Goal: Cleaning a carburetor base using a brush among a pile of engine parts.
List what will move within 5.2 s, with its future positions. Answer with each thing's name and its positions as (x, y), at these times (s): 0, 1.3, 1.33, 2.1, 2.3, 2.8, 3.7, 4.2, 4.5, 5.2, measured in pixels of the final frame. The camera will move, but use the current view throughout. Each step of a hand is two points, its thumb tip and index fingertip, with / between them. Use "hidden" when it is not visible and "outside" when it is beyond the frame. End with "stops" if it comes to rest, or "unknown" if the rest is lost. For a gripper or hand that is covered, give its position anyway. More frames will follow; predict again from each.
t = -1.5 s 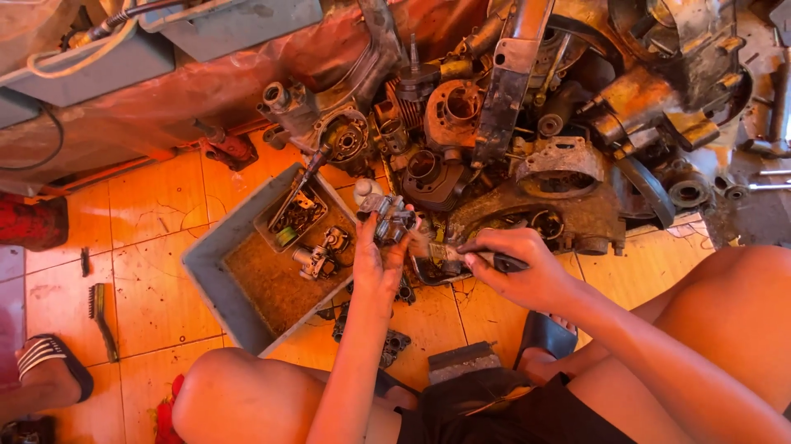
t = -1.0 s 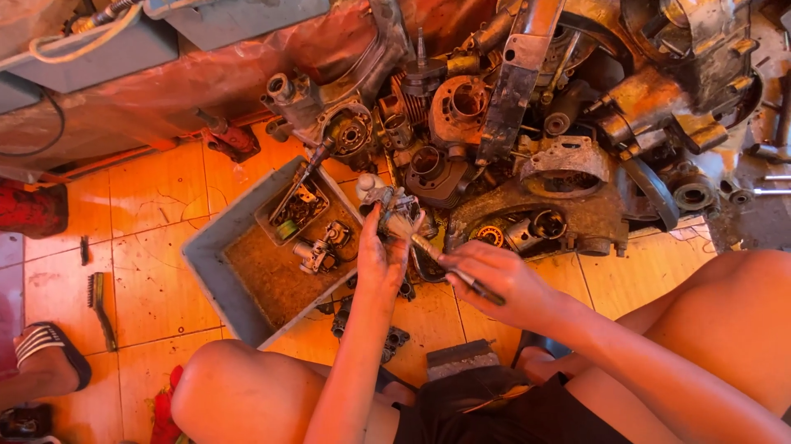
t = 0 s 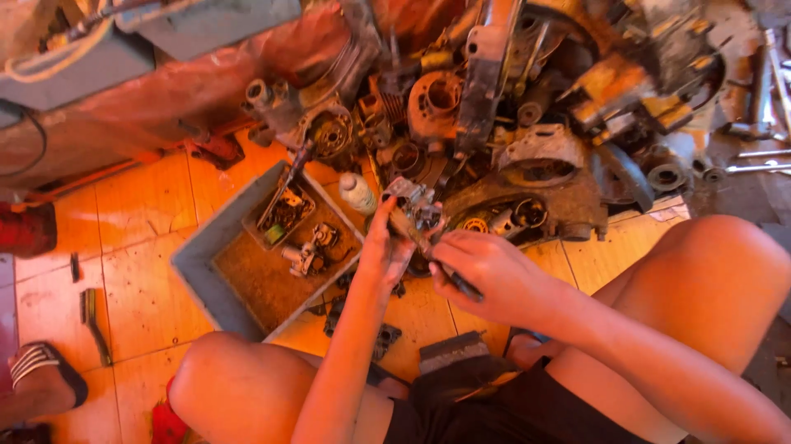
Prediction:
silver metal carburetor body: (413, 203) (417, 213) (416, 218) (412, 223) (403, 222) (396, 231) (397, 227) (393, 221) (394, 224) (388, 227)
paintbrush with black-tipped handle: (433, 253) (438, 239) (439, 244) (445, 254) (428, 253) (440, 255) (427, 264) (427, 253) (435, 259) (488, 202)
left hand: (396, 195)/(402, 179) (397, 201)/(412, 199) (390, 218)/(411, 198) (390, 200)/(375, 214) (378, 202)/(379, 209) (381, 211)/(355, 228) (382, 210)/(353, 216) (380, 207)/(348, 209) (382, 212)/(352, 209) (360, 200)/(393, 194)
right hand: (431, 273)/(432, 265) (439, 255)/(437, 256) (440, 259)/(439, 260) (448, 265)/(445, 260) (428, 272)/(422, 262) (446, 273)/(443, 267) (424, 277)/(424, 269) (425, 268)/(422, 260) (430, 273)/(431, 269) (500, 191)/(492, 200)

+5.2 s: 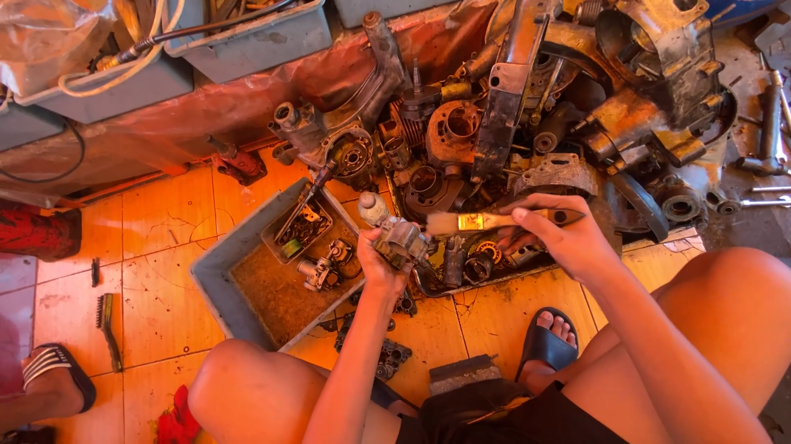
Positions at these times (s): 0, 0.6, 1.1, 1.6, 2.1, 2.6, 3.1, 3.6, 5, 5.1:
silver metal carburetor body: (403, 243) (409, 246) (409, 253) (410, 232) (434, 229) (435, 237) (432, 241) (420, 232) stops
paintbrush with black-tipped handle: (501, 221) (475, 244) (491, 208) (496, 200) (495, 215) (514, 209) (484, 231) (496, 240) (479, 235) (490, 237)
left hand: (377, 216)/(408, 212) (390, 228)/(417, 228) (395, 227)/(420, 225) (418, 233)/(406, 223) (461, 241)/(432, 216) (463, 250)/(429, 227) (456, 250)/(414, 249) (451, 244)/(408, 232) (445, 243)/(410, 221) (442, 237)/(410, 213)
right hand: (512, 210)/(505, 218) (482, 241)/(478, 235) (503, 204)/(496, 204) (504, 196)/(499, 197) (500, 219)/(498, 221) (523, 207)/(523, 210) (494, 230)/(485, 230) (502, 239)/(496, 245) (476, 238)/(468, 249) (486, 234)/(478, 249)

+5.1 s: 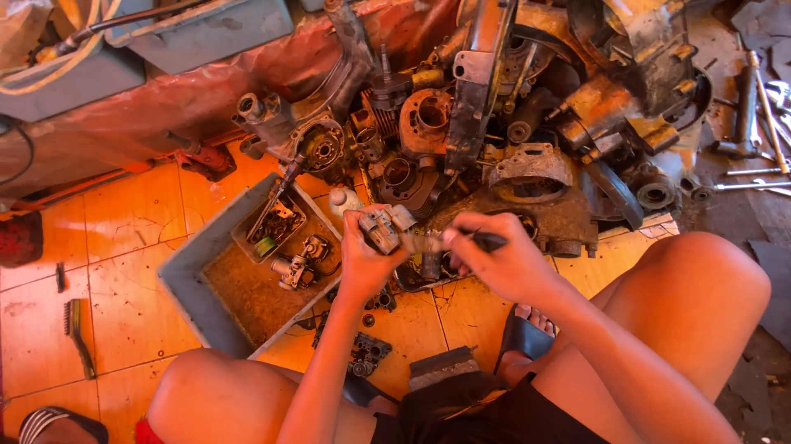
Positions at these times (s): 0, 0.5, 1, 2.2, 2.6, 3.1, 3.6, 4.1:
silver metal carburetor body: (386, 228) (393, 233) (394, 244) (378, 232) (383, 236) (388, 244) (395, 237) (392, 234)
paintbrush with black-tipped handle: (455, 241) (438, 214) (451, 211) (455, 214) (455, 214) (454, 218) (466, 209) (478, 197)
left hand: (410, 238)/(377, 214) (411, 249)/(381, 223) (414, 260)/(391, 234) (400, 245)/(354, 220) (383, 242)/(358, 228) (381, 227)/(393, 224) (376, 225)/(388, 214) (367, 216)/(404, 213)
right hand: (451, 238)/(443, 253) (441, 214)/(431, 225) (455, 192)/(450, 219) (462, 198)/(465, 223) (464, 196)/(466, 222) (463, 202)/(463, 223) (483, 194)/(480, 214) (485, 186)/(484, 206)

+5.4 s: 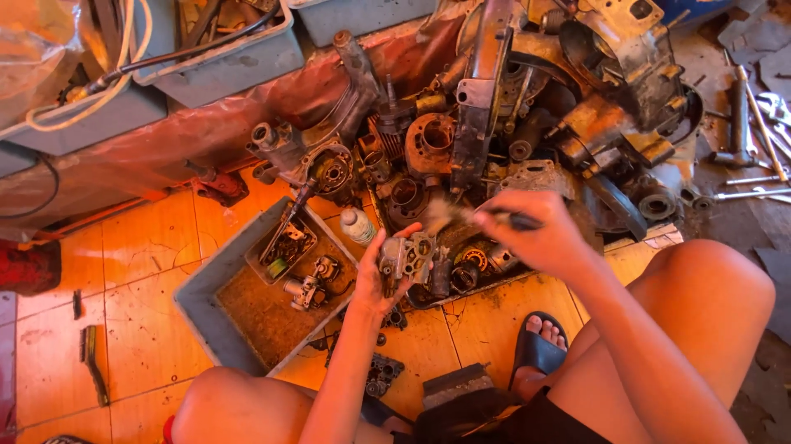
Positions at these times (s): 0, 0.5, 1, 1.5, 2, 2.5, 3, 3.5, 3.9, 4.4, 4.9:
silver metal carburetor body: (407, 258) (405, 251) (401, 252) (401, 246) (400, 246) (397, 249) (396, 250) (394, 252) (388, 249) (395, 249) (399, 248)
paintbrush with black-tipped handle: (482, 217) (464, 253) (471, 217) (478, 219) (462, 248) (465, 248) (464, 238) (472, 232) (463, 231) (466, 243) (457, 257)
left hand: (386, 226)/(418, 221) (388, 244)/(420, 216) (387, 223)/(407, 236) (380, 230)/(398, 239) (382, 228)/(412, 225) (380, 228)/(412, 219) (363, 246)/(407, 223) (373, 235)/(406, 225) (360, 232)/(393, 219) (371, 227)/(400, 218) (377, 227)/(409, 232)
right hand: (481, 218)/(479, 229) (462, 243)/(465, 260) (471, 213)/(473, 226) (467, 228)/(469, 237) (466, 246)/(472, 260) (466, 241)/(471, 255) (455, 233)/(462, 246) (470, 230)/(473, 243) (462, 230)/(464, 241) (457, 243)/(464, 256) (452, 254)/(460, 267)

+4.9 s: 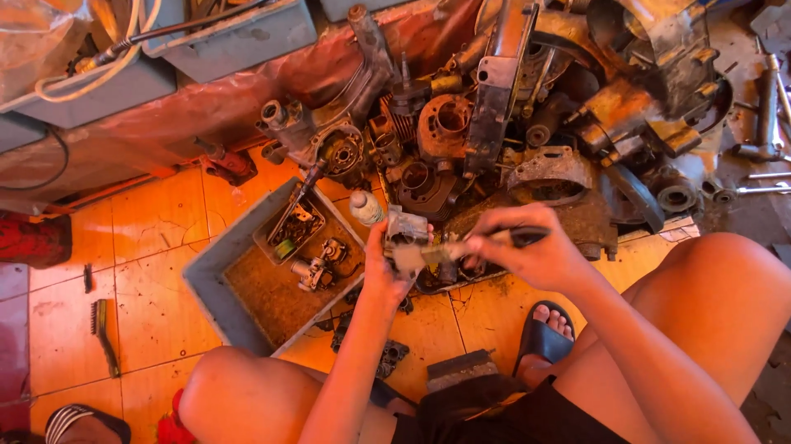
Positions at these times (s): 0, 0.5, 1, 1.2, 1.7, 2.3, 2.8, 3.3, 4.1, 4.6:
silver metal carburetor body: (405, 237) (400, 238) (392, 232) (393, 233) (406, 233) (406, 246) (407, 239) (415, 231) (418, 222) (423, 217)
paintbrush with black-tipped handle: (468, 247) (468, 255) (477, 218) (485, 208) (491, 207) (476, 238) (484, 215) (465, 244) (467, 244) (507, 199)
left hand: (384, 214)/(416, 220) (385, 218)/(412, 223) (373, 226)/(372, 242) (374, 221)/(382, 229) (383, 225)/(405, 227) (388, 225)/(422, 222) (391, 235)/(420, 228) (396, 230)/(418, 228) (396, 218)/(402, 230) (405, 217)/(415, 222)
right hand: (463, 243)/(470, 257) (461, 247)/(469, 258) (473, 218)/(478, 231) (478, 210)/(480, 214) (485, 210)/(487, 216) (466, 241)/(473, 251) (477, 223)/(475, 226) (460, 251)/(462, 252) (459, 244)/(466, 251) (500, 199)/(503, 206)

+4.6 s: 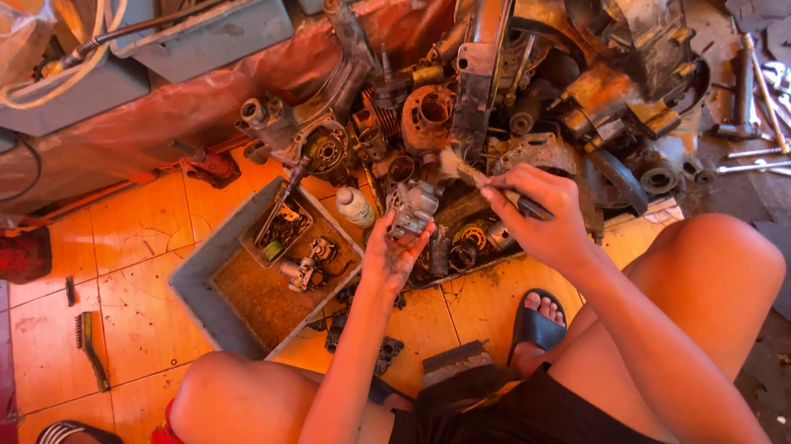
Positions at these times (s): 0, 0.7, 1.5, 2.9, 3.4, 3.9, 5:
silver metal carburetor body: (412, 210) (402, 211) (410, 233) (418, 240) (419, 237) (426, 246) (432, 242)
paintbrush with black-tipped handle: (494, 186) (468, 218) (461, 215) (467, 220) (459, 220) (466, 214) (492, 205)
left hand: (394, 211)/(404, 216) (403, 221)/(394, 235) (407, 239)/(395, 244) (417, 245)/(410, 244) (422, 248)/(413, 238) (429, 251)/(413, 236) (439, 255)/(391, 242)
right hand: (487, 186)/(490, 194) (470, 219)/(470, 229) (463, 213)/(460, 218) (468, 224)/(469, 228) (456, 220)/(456, 222) (465, 212)/(464, 222) (486, 207)/(483, 212)

